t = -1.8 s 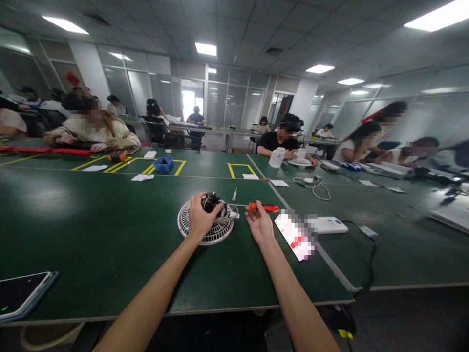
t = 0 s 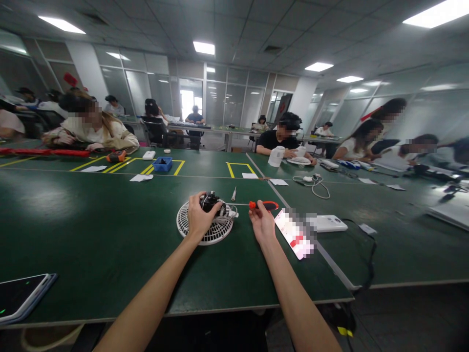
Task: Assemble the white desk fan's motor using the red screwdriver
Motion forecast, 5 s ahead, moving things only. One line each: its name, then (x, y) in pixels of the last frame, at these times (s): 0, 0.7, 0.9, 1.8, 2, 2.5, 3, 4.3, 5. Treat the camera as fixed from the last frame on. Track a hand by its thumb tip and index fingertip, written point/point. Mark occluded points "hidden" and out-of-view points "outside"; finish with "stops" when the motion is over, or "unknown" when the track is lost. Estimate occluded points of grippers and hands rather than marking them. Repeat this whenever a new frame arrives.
right hand: (257, 200)/(261, 204) (258, 199)/(261, 204) (257, 201)/(263, 204) (259, 203)/(263, 204) (258, 201)/(262, 204) (257, 201)/(262, 205) (255, 206)/(262, 207) (254, 200)/(258, 205) (244, 207)/(245, 209)

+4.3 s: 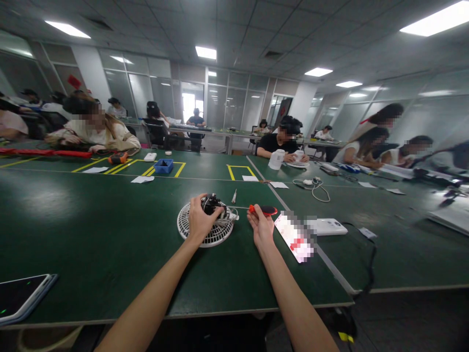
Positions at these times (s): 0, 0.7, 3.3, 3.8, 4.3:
red screwdriver: (253, 209) (250, 214) (244, 218) stops
right hand: (254, 203)/(258, 207) (244, 209)/(245, 212) (242, 221)/(244, 209) stops

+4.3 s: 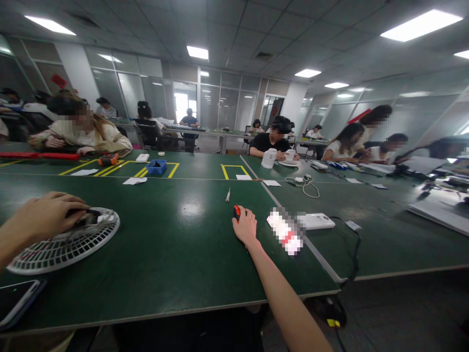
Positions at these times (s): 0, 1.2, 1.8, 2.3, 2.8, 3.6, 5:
white fan grille with black motor: hidden (66, 236) (66, 236) (105, 226) (136, 219) (208, 216) (206, 214)
right hand: (236, 218)/(238, 207) (236, 219)/(237, 207) (229, 216)/(225, 206) (204, 231)/(207, 218) (205, 230)/(213, 212) (221, 213)/(228, 194) (206, 227)/(202, 216)

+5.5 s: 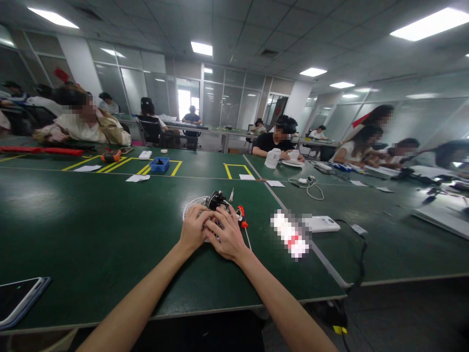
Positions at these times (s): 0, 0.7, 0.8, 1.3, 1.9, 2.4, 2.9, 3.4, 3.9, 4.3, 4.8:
red screwdriver: (243, 222) (244, 217) (244, 218) (246, 215) (243, 210) (243, 209) (243, 210) (243, 209) (244, 210) (242, 208) (240, 205)
left hand: (211, 217)/(213, 217) (206, 210)/(199, 218) (206, 209)/(199, 219) (204, 209)/(199, 219) (210, 213)/(205, 216) (210, 213)/(210, 214) (210, 214)/(211, 212) (212, 214)/(212, 213) (210, 214)/(215, 211) (211, 213)/(215, 210) (210, 210)/(207, 207)
right hand: (208, 232)/(203, 222) (240, 217)/(244, 211) (240, 217)/(246, 210) (248, 205)/(248, 205) (248, 205)/(253, 207) (250, 205)/(255, 207) (249, 205)/(255, 207) (251, 207)/(255, 206) (250, 204)/(255, 207) (250, 200)/(253, 207) (248, 205)/(251, 204)

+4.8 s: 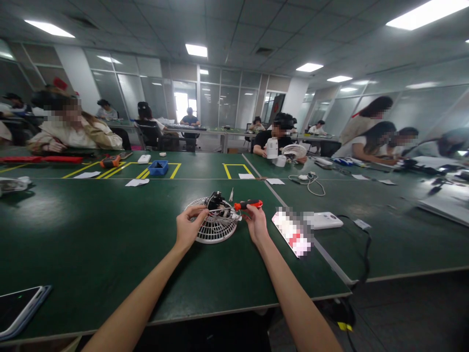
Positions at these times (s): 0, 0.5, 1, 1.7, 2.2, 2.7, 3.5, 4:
red screwdriver: (238, 205) (246, 207) (253, 207) (256, 210) (255, 210) stops
left hand: (208, 211)/(206, 209) (219, 211)/(219, 210) (229, 209)/(224, 195) (217, 207)/(209, 197) stops
right hand: (247, 204)/(250, 203) (251, 200)/(256, 204) (259, 198)/(263, 205) (264, 200)/(270, 210) (261, 199)/(270, 209) (263, 205)/(269, 210) (258, 202)/(263, 209) (256, 201)/(261, 207)

